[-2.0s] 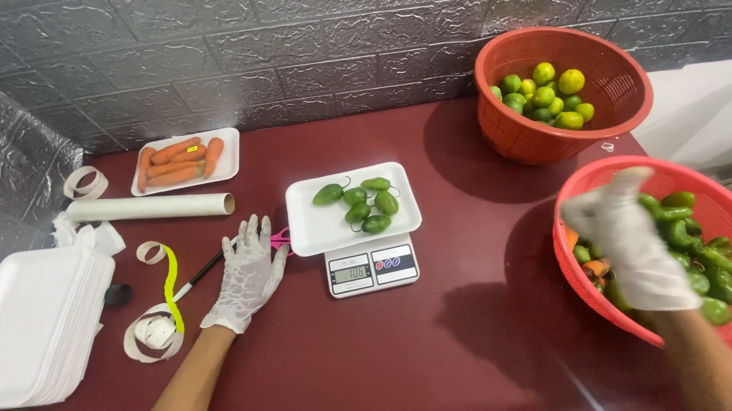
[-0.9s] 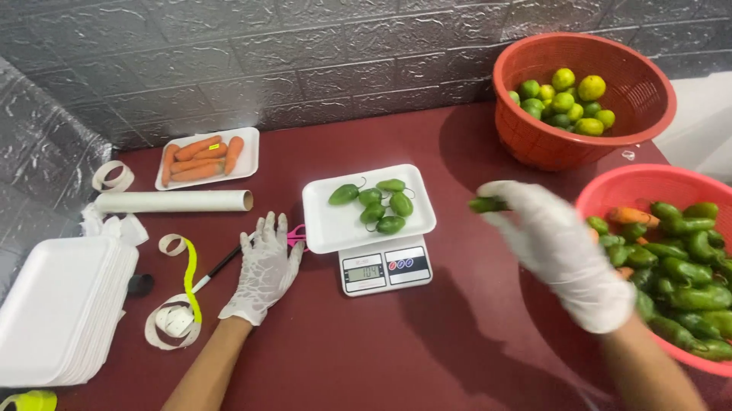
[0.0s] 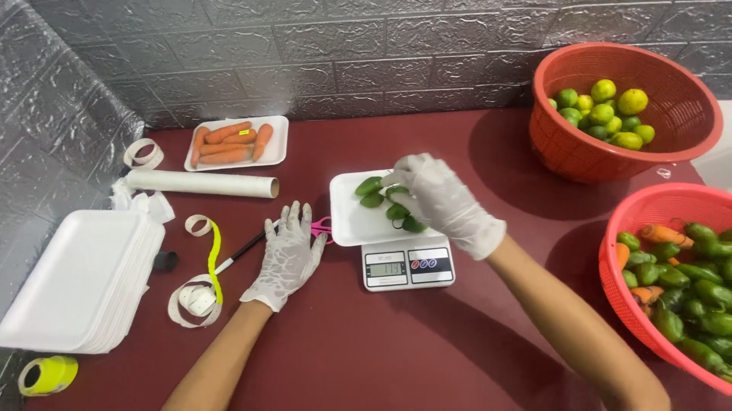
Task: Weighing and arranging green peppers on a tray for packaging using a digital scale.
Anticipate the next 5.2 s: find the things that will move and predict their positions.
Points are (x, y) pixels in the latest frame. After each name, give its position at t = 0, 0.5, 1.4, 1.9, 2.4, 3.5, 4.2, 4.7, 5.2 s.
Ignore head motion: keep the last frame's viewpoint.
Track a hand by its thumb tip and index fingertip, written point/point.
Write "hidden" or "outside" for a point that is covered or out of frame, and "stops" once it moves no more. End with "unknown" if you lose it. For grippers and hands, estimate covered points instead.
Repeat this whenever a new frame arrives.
plump green pepper with long stem: hidden hidden (721, 200) (452, 194) (367, 217) (369, 225) stops
right hand: (390, 201)/(390, 186) (658, 227)/(634, 202) (701, 207)/(699, 176) (436, 213)/(439, 182) (363, 234)/(365, 209) (639, 273)/(638, 251) (633, 271)/(644, 242) (656, 247)/(658, 252) (664, 251)/(653, 235)

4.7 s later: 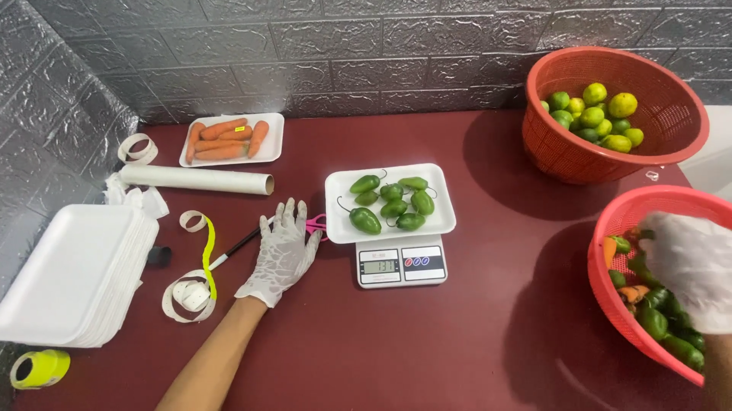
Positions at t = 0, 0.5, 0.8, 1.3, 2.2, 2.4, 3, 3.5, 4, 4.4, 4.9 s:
short green pepper with stem: hidden hidden hidden (657, 227) (341, 183) (343, 189) stops
left hand: (316, 233)/(301, 202) (315, 233)/(301, 202) (317, 234)/(301, 203) (318, 231)/(302, 200) (319, 233)/(303, 203) (319, 232)/(303, 203) (319, 233)/(303, 203) (313, 214)/(300, 191) (349, 226)/(336, 194) (354, 225)/(333, 197) (333, 217)/(319, 193)
right hand: (643, 242)/(645, 247) (651, 247)/(641, 231) (656, 259)/(655, 248) (631, 230)/(642, 224) (346, 177)/(334, 169) (341, 181)/(336, 171) (344, 179)/(337, 175) (432, 180)/(414, 161) (435, 210)/(418, 177) (431, 211)/(412, 178) (439, 188)/(435, 169)

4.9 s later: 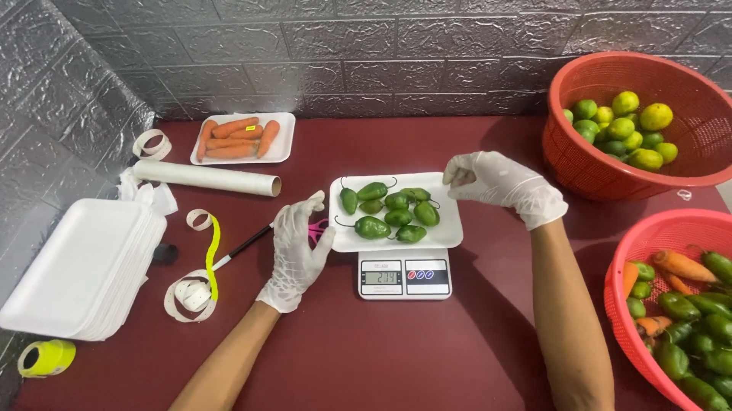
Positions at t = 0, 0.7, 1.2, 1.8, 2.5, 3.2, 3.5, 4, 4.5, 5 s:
curved green pepper: hidden hidden (710, 302) (612, 238) (437, 182) (436, 191) stops
oval green pepper: hidden hidden hidden hidden hidden hidden outside outside (603, 235) (450, 222)
right hand: (447, 202)/(444, 181) (528, 273)/(526, 244) (729, 311)/(725, 297) (596, 252)/(615, 209) (428, 191)/(429, 176) (596, 253)/(589, 230) outside outside (598, 255)/(600, 225) (448, 226)/(452, 208)

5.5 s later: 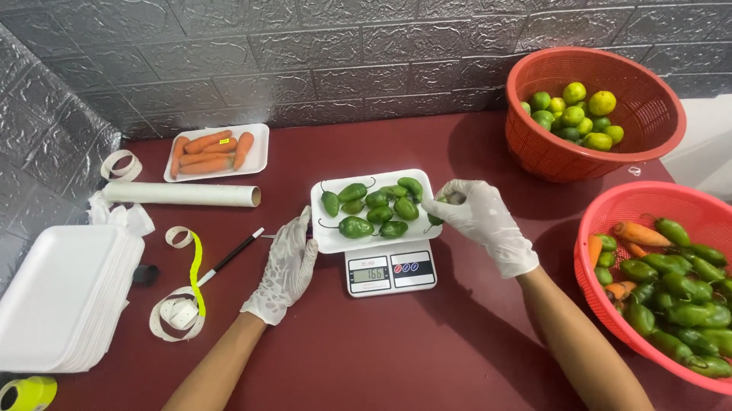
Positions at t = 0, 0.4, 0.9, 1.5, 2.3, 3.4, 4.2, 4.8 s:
oval green pepper: (439, 212) (425, 214) (420, 219) (420, 215) stops
stubby green pepper: hidden hidden hidden hidden hidden hidden (642, 224) (381, 252)
left hand: (314, 240)/(311, 212) (315, 240)/(311, 213) (315, 241)/(310, 212) (316, 242)/(311, 214) (316, 240)/(310, 213) (309, 239)/(304, 211) (310, 239)/(305, 210) (367, 293)/(350, 240)
right hand: (425, 208)/(433, 207) (412, 207)/(427, 200) (416, 220)/(420, 207) (413, 231)/(416, 205) (413, 231)/(417, 204) (637, 256)/(643, 236) (663, 222)/(643, 197) (388, 247)/(380, 223)

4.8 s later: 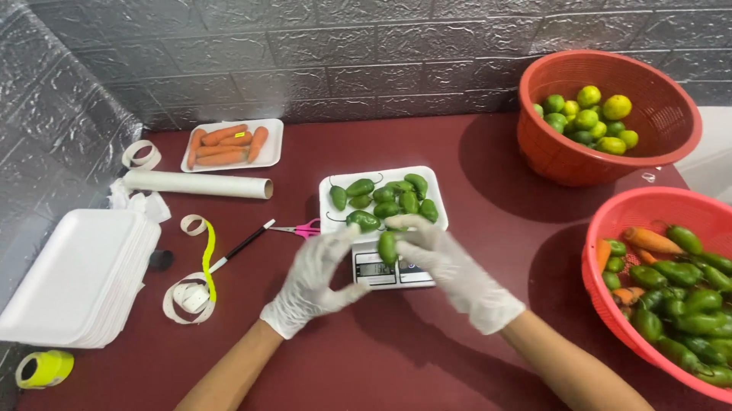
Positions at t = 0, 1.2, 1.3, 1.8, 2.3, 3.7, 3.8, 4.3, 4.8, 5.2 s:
stubby green pepper: (388, 247) (331, 222) (332, 220) stops
left hand: (372, 287)/(357, 233) (352, 234)/(331, 208) (353, 233)/(330, 209) (348, 229)/(326, 204) (347, 232)/(329, 211) (345, 229)/(316, 194) (340, 227)/(317, 195) (330, 225)/(315, 199) (321, 221)/(312, 196) (311, 217)/(309, 197)
right hand: (394, 241)/(387, 218) (353, 229)/(355, 208) (353, 226)/(359, 211) (368, 196)/(372, 188) (404, 199)/(409, 165) (350, 231)/(355, 178) (343, 223)/(346, 175) (326, 219)/(323, 181) (426, 163)/(433, 135) (443, 197)/(443, 187)

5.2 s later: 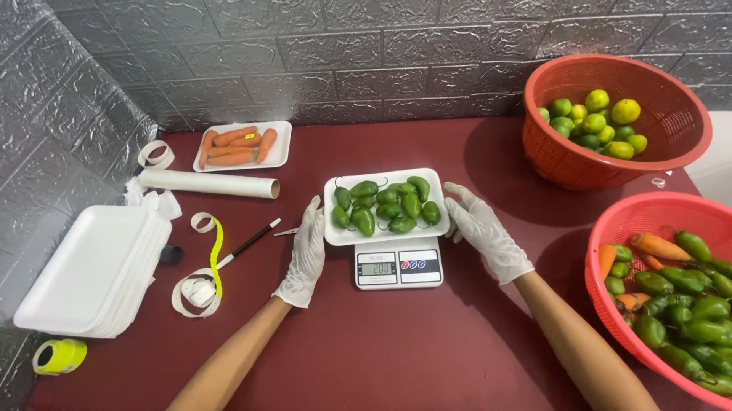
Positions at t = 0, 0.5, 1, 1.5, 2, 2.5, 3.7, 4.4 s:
white foam tray of green peppers: (387, 207) (387, 206) (389, 206) (376, 203) (364, 198) (349, 191) (340, 186) (370, 205)
white digital scale: (397, 252) (397, 252) (397, 252) (397, 252) (397, 252) (396, 244) (409, 208) (472, 147)
left hand: (318, 215)/(317, 196) (327, 199)/(342, 188) (328, 205)/(344, 197) (315, 195)/(338, 189) (297, 194)/(323, 187) (280, 191)/(304, 182) (267, 188)/(293, 180) (308, 204)/(330, 198)
right hand: (448, 199)/(449, 189) (436, 199)/(429, 204) (439, 204)/(431, 205) (434, 207)/(426, 207) (437, 227)/(437, 188) (402, 265)/(423, 195) (405, 267)/(406, 204) (440, 194)/(439, 168)

